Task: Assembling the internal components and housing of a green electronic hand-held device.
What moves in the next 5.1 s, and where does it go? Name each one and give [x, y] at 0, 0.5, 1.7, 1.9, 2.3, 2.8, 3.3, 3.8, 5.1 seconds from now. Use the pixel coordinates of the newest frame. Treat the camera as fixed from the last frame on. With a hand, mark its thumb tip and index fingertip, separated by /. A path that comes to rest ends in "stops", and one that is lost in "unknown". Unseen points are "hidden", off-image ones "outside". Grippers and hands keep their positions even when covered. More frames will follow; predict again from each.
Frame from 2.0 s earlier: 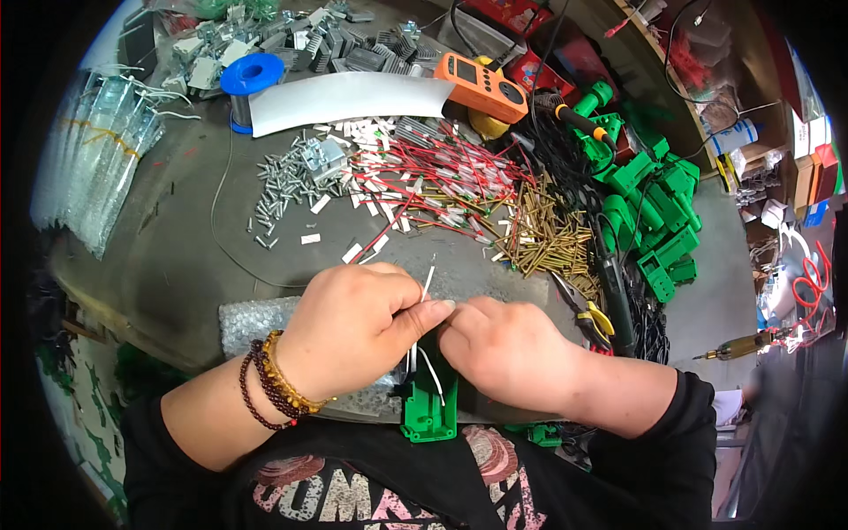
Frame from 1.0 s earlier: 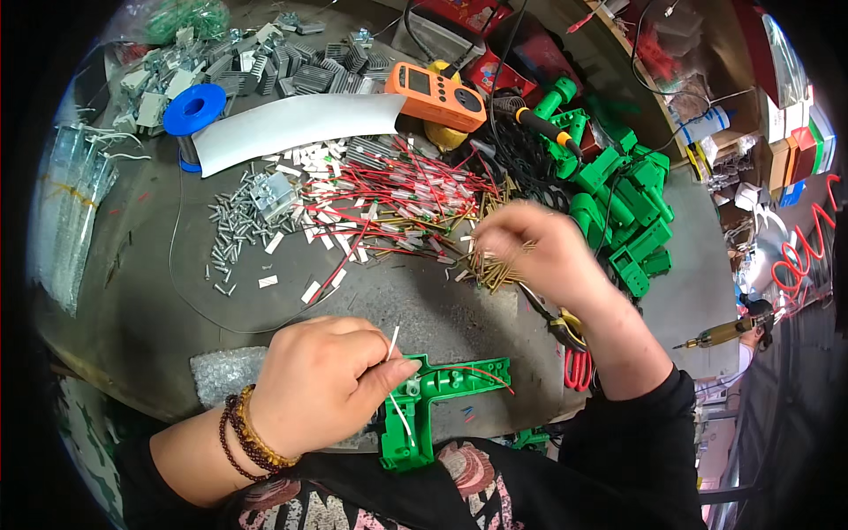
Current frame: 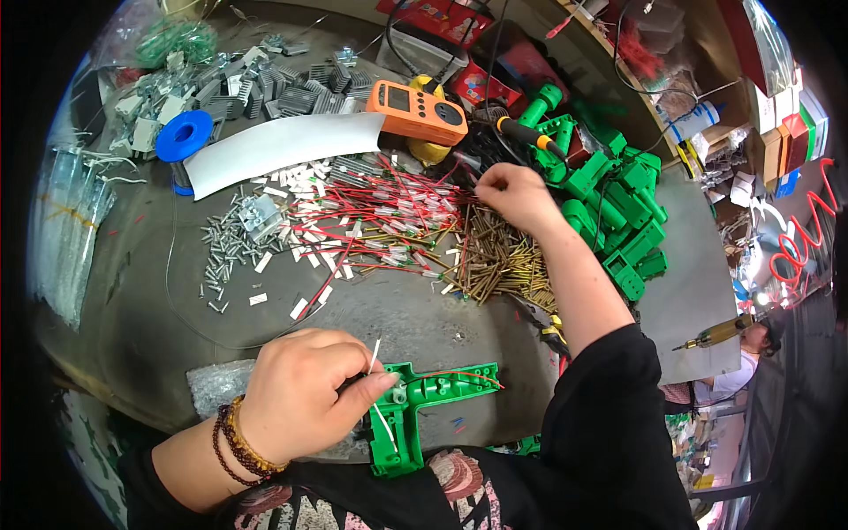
green plastic housing half: [407, 401] [407, 401] [407, 401] [407, 401] [407, 401] [407, 401] [407, 401] [407, 401] [394, 433]
white lead wire: [374, 355] [377, 355] [384, 360] [379, 355] [390, 361] [379, 358] [383, 360] [391, 353] [405, 349]
short black wire: hidden hidden hidden hidden hidden hidden hidden [446, 372] [414, 342]
right hand: [478, 192]/[483, 188] [490, 210]/[490, 210] [478, 209]/[477, 204] [420, 201]/[421, 193] [421, 271]/[421, 259] [456, 222]/[454, 213] [438, 233]/[444, 223] [477, 370]/[475, 355] [412, 399]/[395, 364]

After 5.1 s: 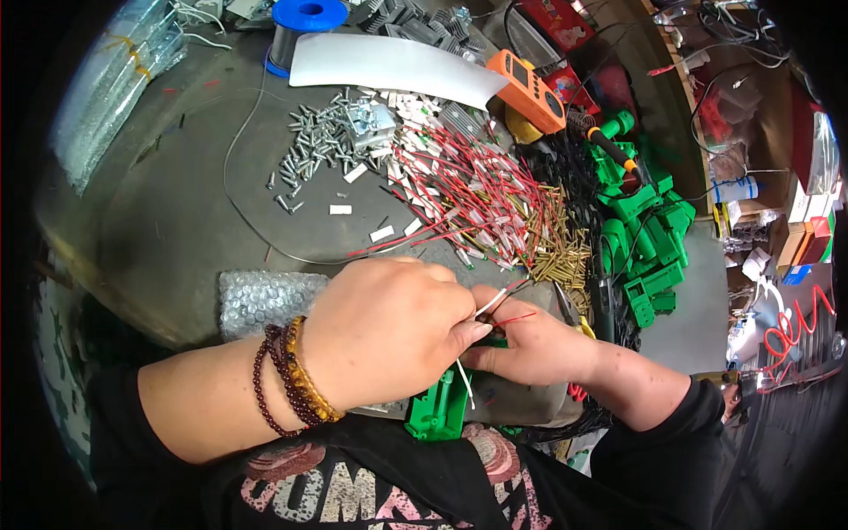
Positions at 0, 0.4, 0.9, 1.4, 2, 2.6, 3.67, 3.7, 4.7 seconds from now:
green plastic housing half: [444, 391] [468, 382] stops
white lead wire: [489, 303] [473, 294] [452, 293] [465, 303] [438, 302] [473, 304] [485, 318] [484, 317] [501, 347]
short black wire: [501, 299] [485, 287] [468, 274] [485, 282] [461, 294] [478, 301] [492, 316] [490, 317] hidden
left hand: [475, 333]/[443, 326] [466, 327]/[442, 317] [454, 337]/[453, 322] [453, 321]/[451, 314] [455, 323]/[454, 308] [452, 324]/[456, 309] [465, 332]/[478, 317] [464, 330]/[478, 317] [487, 350]/[478, 342]
right hand: [460, 360]/[449, 321] [481, 334]/[475, 310] [497, 333]/[504, 323] [528, 327]/[540, 315] [453, 339]/[454, 333] [468, 323]/[466, 319] [486, 343]/[490, 334] [496, 342]/[506, 331] [517, 359]/[520, 351]

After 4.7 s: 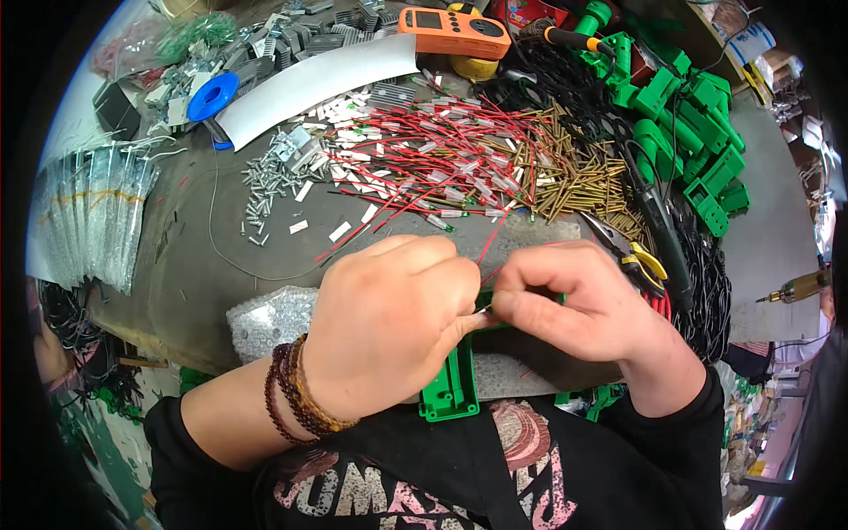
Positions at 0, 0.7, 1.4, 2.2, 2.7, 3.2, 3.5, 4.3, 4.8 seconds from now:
white lead wire: [480, 314] [484, 328] [461, 325] [450, 314] [442, 318] [426, 318] [446, 310] [437, 325] [440, 306]
white insulating sleeve: [339, 231] [339, 231] [340, 238] [508, 301] [464, 310] [446, 311] [456, 308] [433, 307] [433, 307]
left hand: [470, 320]/[442, 315] [491, 328]/[466, 319] [472, 334]/[442, 322] [452, 327]/[429, 318] [454, 331]/[427, 319] [455, 338]/[426, 280] [451, 334]/[439, 300] [392, 377]/[405, 361] [420, 397]/[432, 384]
right hand: [503, 324]/[509, 313] [519, 327]/[526, 322] [354, 226]/[352, 217] [518, 311]/[517, 295] [489, 316]/[480, 305] [482, 324]/[465, 311] [479, 316]/[479, 298] [508, 332]/[508, 319] [517, 339]/[504, 321]

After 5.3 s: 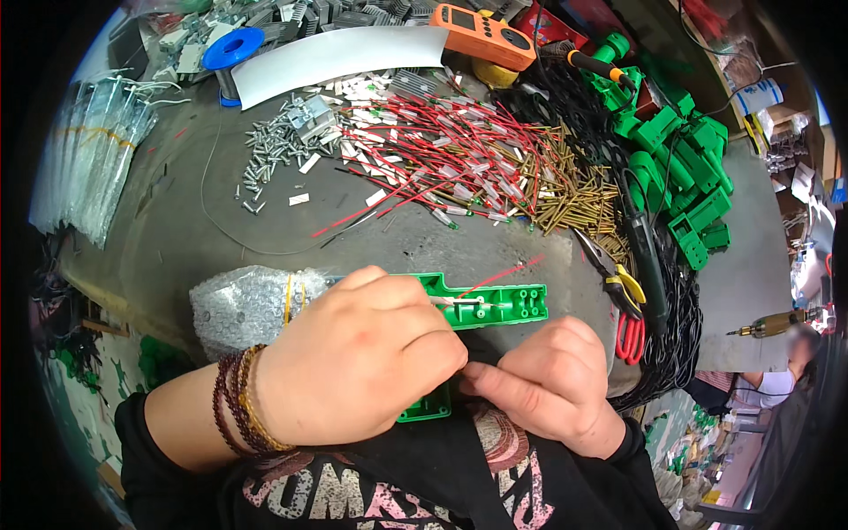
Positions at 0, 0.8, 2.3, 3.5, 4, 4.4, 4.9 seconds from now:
left hand: [430, 372]/[443, 363] [428, 366]/[420, 341] [425, 358]/[424, 351] [431, 372]/[432, 352] [421, 363]/[414, 355] [367, 375]/[373, 305] [337, 375]/[319, 303]
right hand: [488, 393]/[475, 370] [480, 362]/[469, 339] [470, 353]/[475, 349] [476, 370]/[479, 359] [459, 363]/[467, 360] [554, 307]/[564, 312] [678, 308]/[681, 318]

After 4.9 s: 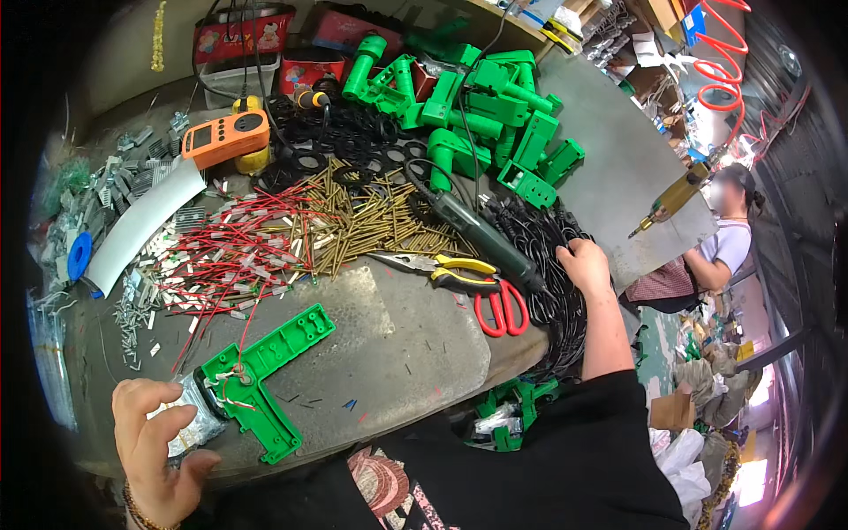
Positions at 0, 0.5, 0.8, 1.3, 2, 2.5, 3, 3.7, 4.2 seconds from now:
black power cord: [572, 265] [448, 214] [536, 186] [449, 247] [455, 254] [453, 257] [452, 261] [433, 260] [424, 270]
left hand: [215, 457]/[178, 414] [416, 457]/[388, 353] [388, 449]/[394, 414] [345, 444]/[331, 418] [289, 257]/[277, 255] [288, 250]/[280, 247] [292, 248]/[301, 245] [296, 453]/[284, 441] [301, 450]/[291, 438]
right hand: [558, 249]/[571, 255] [464, 201]/[427, 206] [534, 160]/[509, 152] [362, 438]/[358, 424] [355, 430]/[343, 417] [355, 425]/[343, 413] [354, 422]/[343, 409] [355, 415]/[334, 426] [350, 446]/[350, 443]

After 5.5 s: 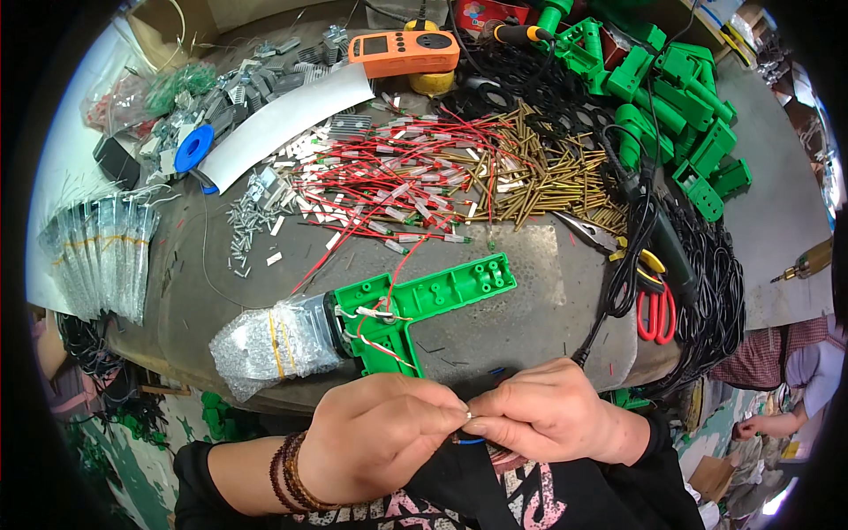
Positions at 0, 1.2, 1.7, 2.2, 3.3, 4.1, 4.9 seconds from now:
black power cord: [633, 249] [601, 236] [592, 239] [575, 238] [564, 241] [562, 250] [569, 240]
left hand: [450, 420]/[452, 422] [374, 396]/[353, 382] [395, 359]/[394, 348] [395, 360]/[391, 347] [392, 382]/[395, 366] [410, 392]/[399, 376] [380, 338]/[359, 277]
right hand: [473, 426]/[475, 413] [483, 392]/[470, 386] [440, 349]/[439, 346] [433, 348]/[432, 347] [438, 376]/[434, 364] [444, 387]/[433, 368] [487, 368]/[477, 350]

